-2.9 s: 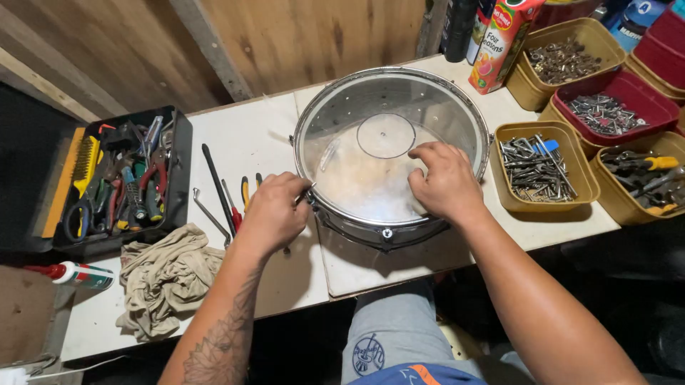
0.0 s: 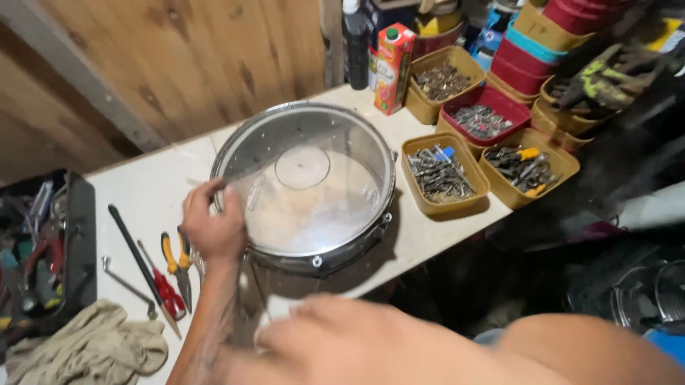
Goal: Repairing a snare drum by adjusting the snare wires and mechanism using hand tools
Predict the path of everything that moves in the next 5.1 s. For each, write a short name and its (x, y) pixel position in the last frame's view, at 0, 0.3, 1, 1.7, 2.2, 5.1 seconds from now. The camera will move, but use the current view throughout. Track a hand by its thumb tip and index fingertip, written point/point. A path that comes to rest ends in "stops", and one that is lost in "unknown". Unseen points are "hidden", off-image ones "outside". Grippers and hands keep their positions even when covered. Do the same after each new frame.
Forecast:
chrome snare drum: (305, 187) (308, 193) (304, 153) (307, 171) (326, 188) (284, 198)
left hand: (227, 193)/(223, 186) (242, 246)/(235, 232) (324, 231)/(306, 202) (427, 339)/(426, 302) (304, 328)/(306, 318) (189, 334)/(173, 326)
right hand: outside/(273, 376) (300, 310)/(293, 255) (346, 198)/(372, 169) (378, 168)/(386, 144) (399, 170)/(390, 144) (416, 201)/(409, 183)

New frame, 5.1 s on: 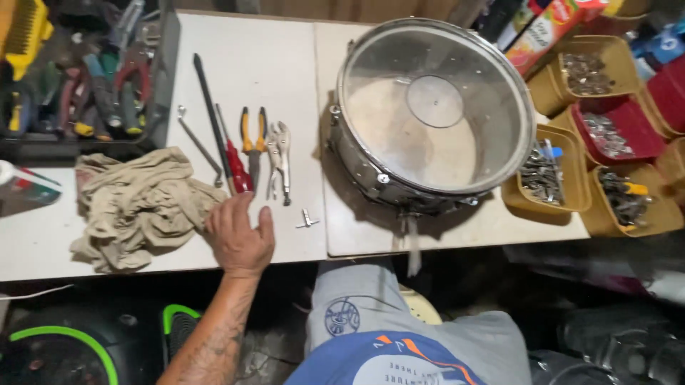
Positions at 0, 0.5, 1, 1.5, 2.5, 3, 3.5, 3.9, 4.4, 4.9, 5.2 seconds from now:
chrome snare drum: (430, 115) (429, 114) (431, 108) (419, 64) (493, 151) (426, 163) (419, 164) (413, 163) (428, 145) (435, 139) (428, 133)
left hand: (267, 209)/(252, 195) (258, 206)/(249, 197) (259, 207)/(249, 198) (364, 222)/(377, 239) (383, 228)/(394, 223) (363, 209)/(348, 215) (353, 206)/(341, 211) (352, 205)/(338, 210) (351, 184)/(346, 188) (382, 94)/(364, 72) (387, 95)/(364, 85)
right hand: (604, 182)/(606, 159) (360, 172)/(393, 158) (360, 161)/(375, 154) outside (588, 205)/(576, 195) (471, 263)/(463, 259) (459, 273)/(453, 271) (508, 193)/(506, 179) (478, 146)/(483, 140) (475, 142)/(481, 135) (475, 131)/(482, 123)

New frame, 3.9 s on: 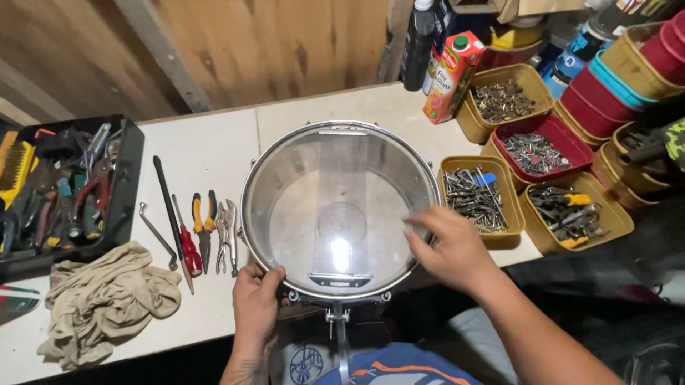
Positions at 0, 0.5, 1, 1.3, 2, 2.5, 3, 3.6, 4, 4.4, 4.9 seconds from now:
chrome snare drum: (340, 216) (347, 199) (353, 192) (350, 187) stops
left hand: (280, 268)/(270, 274) (273, 249)/(275, 252) (282, 169)/(264, 154) (294, 166)/(276, 160) (292, 168)/(278, 168) (292, 175)/(279, 172) (291, 173)/(279, 172) (292, 174)/(281, 171) (291, 179)/(289, 160) (301, 189)/(304, 177) (304, 191)/(301, 168)
right hand: (408, 235)/(405, 222) (387, 193)/(390, 186) (386, 189)/(389, 182) (385, 179)/(390, 171) (388, 179)/(391, 173) (391, 180)/(392, 173) (387, 181)/(390, 173) (385, 180)/(382, 169) stops

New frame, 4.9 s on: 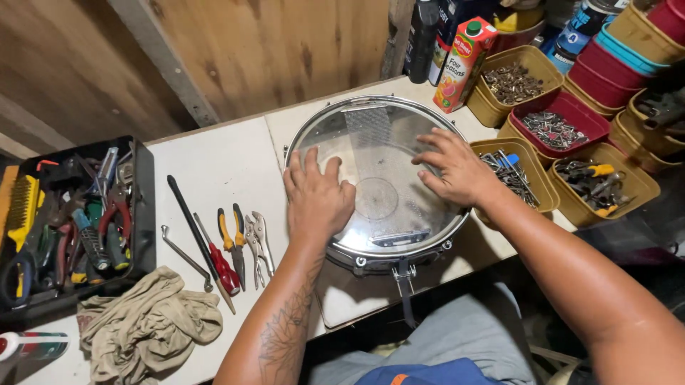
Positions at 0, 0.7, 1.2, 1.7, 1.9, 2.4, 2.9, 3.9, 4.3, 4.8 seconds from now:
left hand: (346, 188)/(337, 166) (337, 182)/(322, 158) (334, 180)/(322, 159) (331, 179)/(318, 160) (331, 179)/(318, 160) (331, 180)/(317, 162) (331, 180)/(318, 164) (401, 263)/(382, 236) (408, 261)/(386, 240) (413, 260)/(385, 239)
right hand: (419, 173)/(416, 161) (362, 187)/(357, 174) (423, 171)/(423, 166) (423, 171)/(425, 162) (422, 171)/(425, 162) (423, 172)/(425, 162) (423, 172)/(425, 162) (433, 251)/(439, 228) (420, 254)/(429, 228) (421, 254)/(440, 229)

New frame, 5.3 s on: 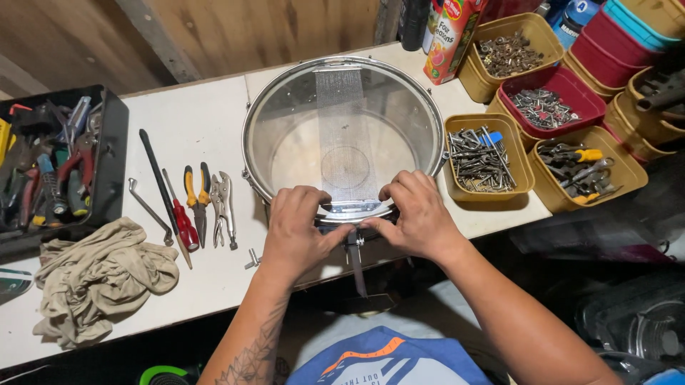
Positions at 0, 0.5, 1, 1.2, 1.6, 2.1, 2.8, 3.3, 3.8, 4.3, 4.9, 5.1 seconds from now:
left hand: (354, 229)/(328, 203) (300, 167)/(296, 148) (360, 151)/(366, 133) (373, 147)/(378, 137) (308, 153)/(315, 145) (281, 160)/(279, 143) (326, 192)/(322, 178) (333, 223)/(318, 205) (336, 234)/(329, 198) (340, 233)/(331, 199) (349, 229)/(327, 205) (348, 231)/(327, 204)

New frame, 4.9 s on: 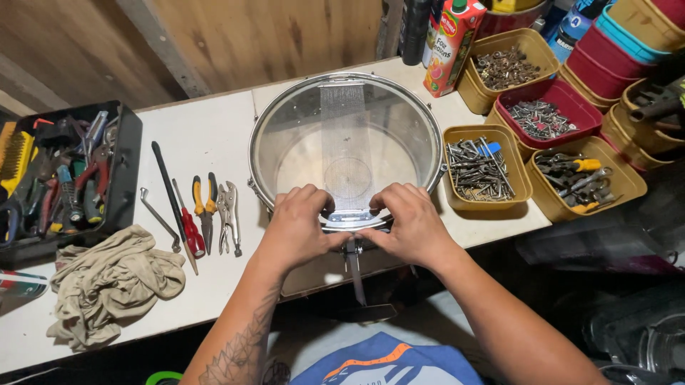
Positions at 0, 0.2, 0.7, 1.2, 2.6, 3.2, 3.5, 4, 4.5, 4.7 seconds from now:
left hand: (350, 236)/(328, 212) (349, 238)/(328, 212) (344, 246)/(328, 211) (331, 218)/(327, 207) (325, 237)/(328, 210) (352, 241)/(345, 211) (359, 238)/(347, 208) (326, 237)/(326, 210) (315, 242)/(312, 212) (314, 242)/(311, 211)
right hand: (357, 235)/(375, 208) (358, 233)/(371, 208) (361, 241)/(369, 207) (374, 244)/(372, 208) (375, 238)/(372, 208) (360, 230)/(363, 206) (361, 231)/(366, 206) (380, 229)/(376, 206) (387, 236)/(386, 206) (387, 235)/(386, 206)

